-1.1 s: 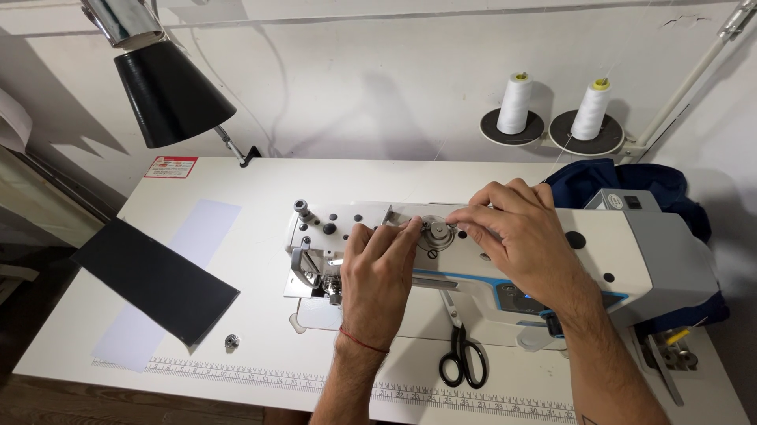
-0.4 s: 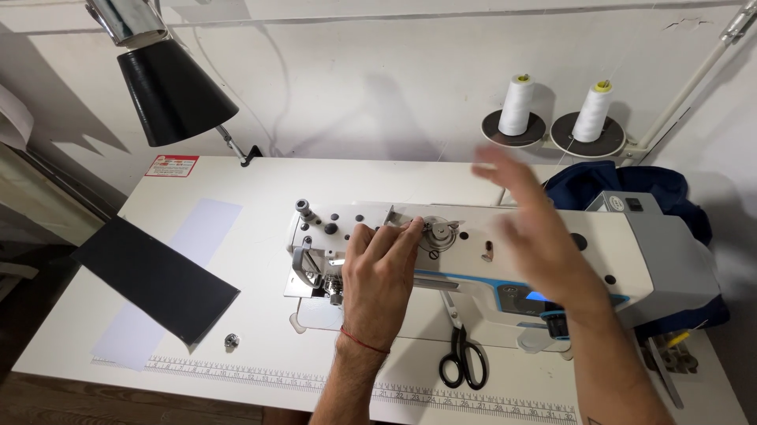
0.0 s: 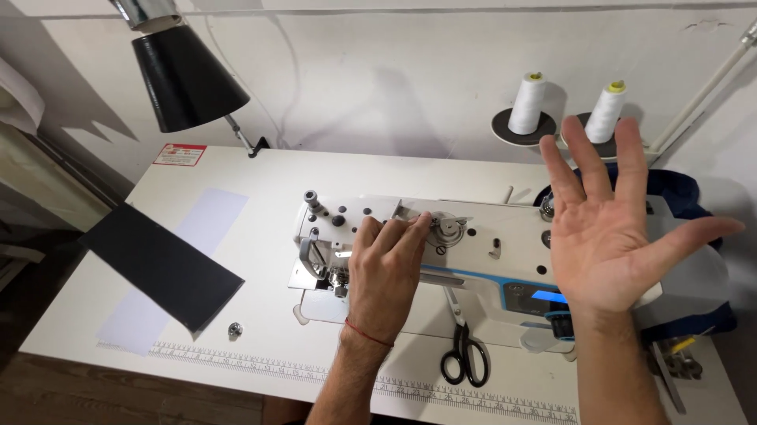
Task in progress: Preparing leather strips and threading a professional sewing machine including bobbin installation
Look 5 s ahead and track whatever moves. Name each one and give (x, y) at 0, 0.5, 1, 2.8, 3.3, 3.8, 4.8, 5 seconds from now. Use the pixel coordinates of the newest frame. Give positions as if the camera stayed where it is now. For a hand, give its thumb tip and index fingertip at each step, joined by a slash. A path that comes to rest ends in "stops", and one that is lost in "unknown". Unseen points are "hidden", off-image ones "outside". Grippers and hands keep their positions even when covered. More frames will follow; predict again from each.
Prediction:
right hand: (716, 238)/(625, 126) (447, 258)/(451, 184) (430, 272)/(450, 194) unknown

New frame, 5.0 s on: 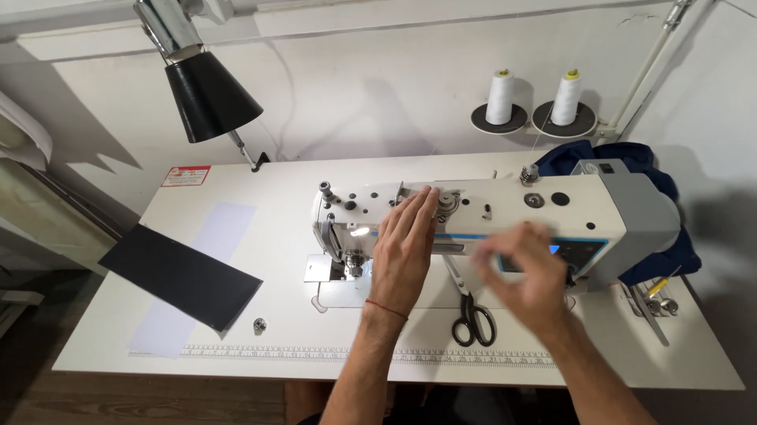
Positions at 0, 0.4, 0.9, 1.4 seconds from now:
black-handled tailor's scissors: (467, 300) (475, 307) (485, 320) (499, 332)
right hand: (461, 264)/(471, 250) (482, 357)/(484, 347) (516, 353)/(509, 326) (521, 371)/(520, 322)

